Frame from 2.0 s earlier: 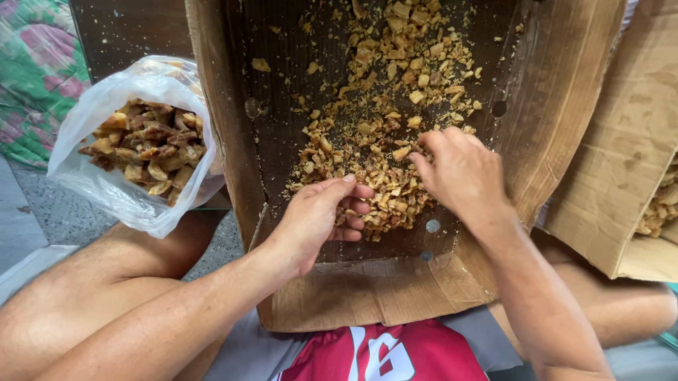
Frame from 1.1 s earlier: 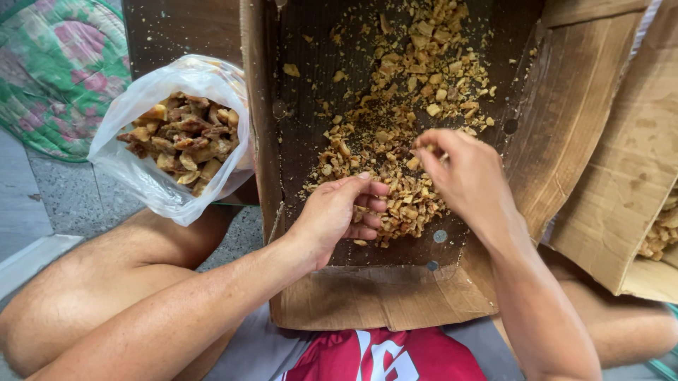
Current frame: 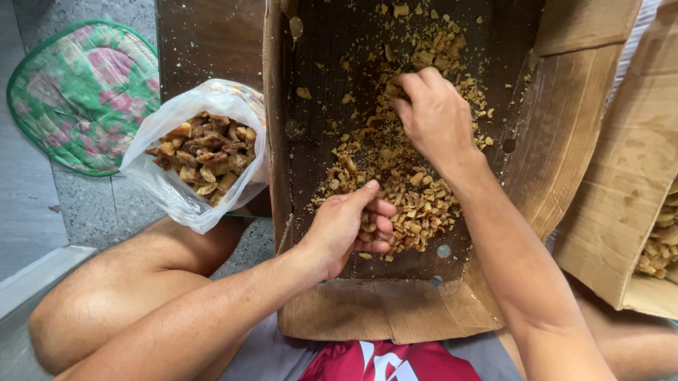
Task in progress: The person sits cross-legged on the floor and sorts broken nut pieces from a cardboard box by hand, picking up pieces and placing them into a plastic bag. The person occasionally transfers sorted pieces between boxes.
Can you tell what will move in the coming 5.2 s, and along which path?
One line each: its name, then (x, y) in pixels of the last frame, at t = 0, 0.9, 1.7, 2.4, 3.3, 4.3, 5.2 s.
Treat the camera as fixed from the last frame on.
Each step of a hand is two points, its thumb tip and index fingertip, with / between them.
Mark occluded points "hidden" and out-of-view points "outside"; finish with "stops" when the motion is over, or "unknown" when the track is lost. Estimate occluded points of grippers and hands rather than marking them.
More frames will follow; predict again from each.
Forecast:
left hand: (371, 183)/(390, 212) (374, 184)/(398, 207) (382, 188)/(397, 213) (377, 189)/(394, 211) (364, 179)/(389, 199) (382, 195)/(401, 215) (379, 188)/(387, 213)
right hand: (392, 96)/(398, 80) (426, 209)/(415, 188) (392, 171)/(384, 146) (416, 125)/(424, 123) (407, 128)/(414, 129) (452, 122)/(442, 114) (415, 68)/(423, 58)

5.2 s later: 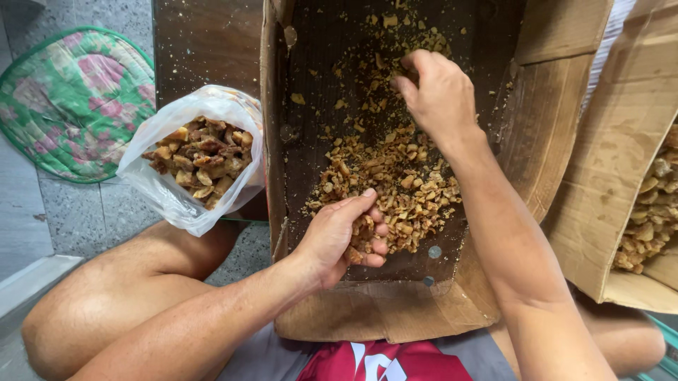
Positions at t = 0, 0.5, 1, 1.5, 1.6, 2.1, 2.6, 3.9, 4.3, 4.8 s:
handful of golden-brown nut pieces: (361, 236) (361, 232) (358, 229) (364, 230) (365, 232) (365, 236) (365, 234) (365, 258) (366, 289) (343, 308)
left hand: (369, 189)/(376, 213) (363, 187)/(380, 212) (362, 185)/(382, 211) (371, 188)/(390, 211) (371, 192)/(391, 212) (371, 194)/(392, 212) (370, 197)/(389, 216) (369, 220)/(390, 231) (373, 251)/(376, 279) (345, 272)/(349, 292)
right hand: (399, 75)/(406, 66) (399, 106)/(399, 94) unknown

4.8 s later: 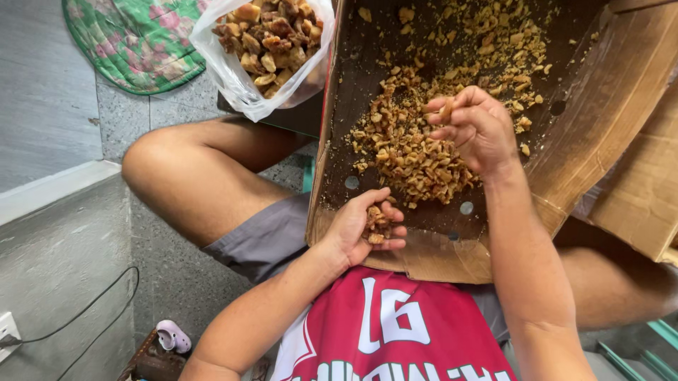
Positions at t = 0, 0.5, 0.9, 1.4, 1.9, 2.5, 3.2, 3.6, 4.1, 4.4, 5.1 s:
left hand: (383, 190)/(384, 209) (373, 190)/(379, 209) (363, 188)/(371, 204) (355, 187)/(362, 204) (359, 187)/(365, 204) (361, 188)/(366, 207) (368, 186)/(372, 205) stops
right hand: (449, 109)/(450, 102) (396, 121)/(403, 122) (385, 166)/(393, 153) (388, 189)/(393, 176) (467, 172)/(470, 168) (491, 170)/(489, 165) (484, 169)/(469, 161) (460, 159)/(464, 163) (446, 193)/(453, 187) (456, 181)/(460, 179) (438, 171)/(443, 169)

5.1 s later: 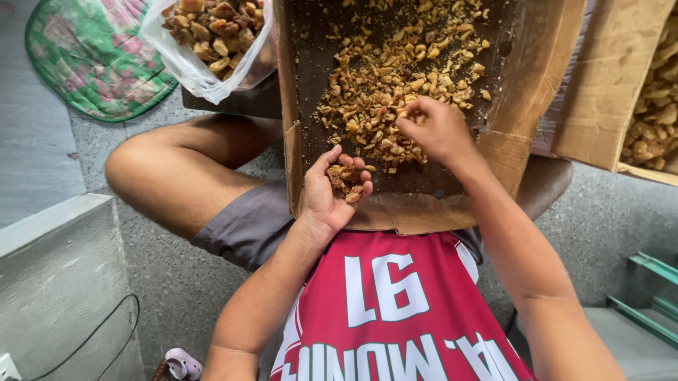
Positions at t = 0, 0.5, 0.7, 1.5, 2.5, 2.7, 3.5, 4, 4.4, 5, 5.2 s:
handful of golden-brown nut pieces: (346, 181) (463, 132) (538, 100) hidden hidden hidden hidden hidden hidden hidden hidden
left hand: (335, 146)/(343, 162) (451, 128)/(454, 122) (420, 151)/(419, 136) (403, 156)/(401, 153) (156, 187)/(160, 192) (149, 198)/(128, 201) (364, 146)/(357, 135) (355, 134)/(353, 122) (374, 157)/(365, 154) (381, 164)/(371, 161) (383, 172)/(376, 163)
right hand: (400, 121)/(406, 119) (443, 84)/(423, 86) (557, 77)/(539, 76) outside (479, 142)/(480, 117) (445, 155)/(444, 140) (391, 153)/(378, 120) (366, 113)/(340, 89) (435, 172)/(441, 165) (467, 106)/(465, 101) (467, 140)/(466, 132)

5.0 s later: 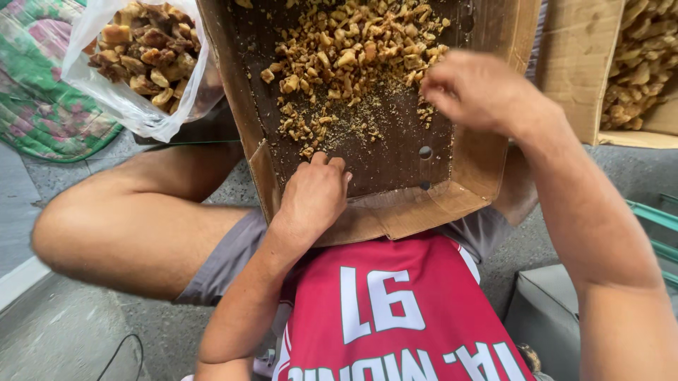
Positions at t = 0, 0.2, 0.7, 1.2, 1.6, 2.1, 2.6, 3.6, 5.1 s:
small handful of golden nut pieces: hidden hidden hidden hidden hidden hidden hidden (318, 150) (319, 167)
left hand: (348, 176)/(338, 173) (350, 186)/(342, 176) (329, 110)/(326, 108) (279, 28)/(291, 8) (241, 7)/outside (305, 122)/(313, 109) (316, 132)/(317, 111) (306, 135)/(311, 115) (298, 143)/(323, 137)
right hand: (429, 104)/(428, 96) (435, 134)/(435, 125) (408, 89)/(427, 43) (312, 177)/(292, 171) (333, 97)/(329, 94) (341, 69)/(347, 61) (330, 47)/(338, 37) (375, 82)/(361, 64) (357, 113)/(354, 96)

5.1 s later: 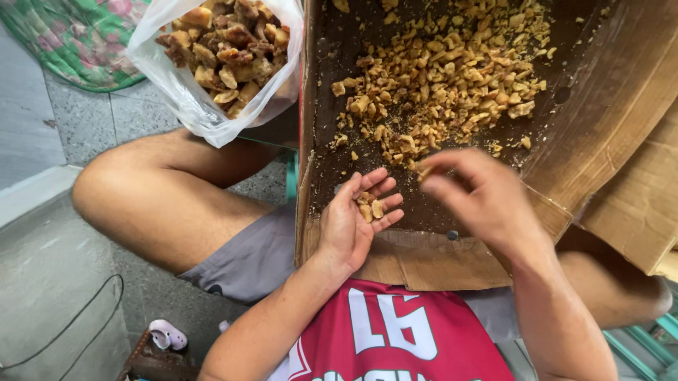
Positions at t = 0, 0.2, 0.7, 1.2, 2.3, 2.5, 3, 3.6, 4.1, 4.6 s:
small handful of golden nut pieces: (369, 207) (367, 210) (365, 211) (364, 210) (352, 226) (354, 223) (357, 222) (353, 222) stops
left hand: (353, 177)/(381, 177) (353, 174)/(381, 181) (350, 172)/(380, 177) (351, 172)/(380, 179) (342, 188)/(369, 194) (342, 187)/(370, 192) (347, 185)/(374, 193) (343, 183)/(368, 191) stops
right hand: (432, 174)/(433, 154) (397, 153)/(401, 141) (394, 133)/(392, 116) (462, 107)/(448, 97) (399, 106)/(400, 79) (363, 70)/(352, 55) (441, 161)/(427, 161) (457, 198)/(438, 174) (412, 96)/(400, 86) (362, 117)/(354, 101)

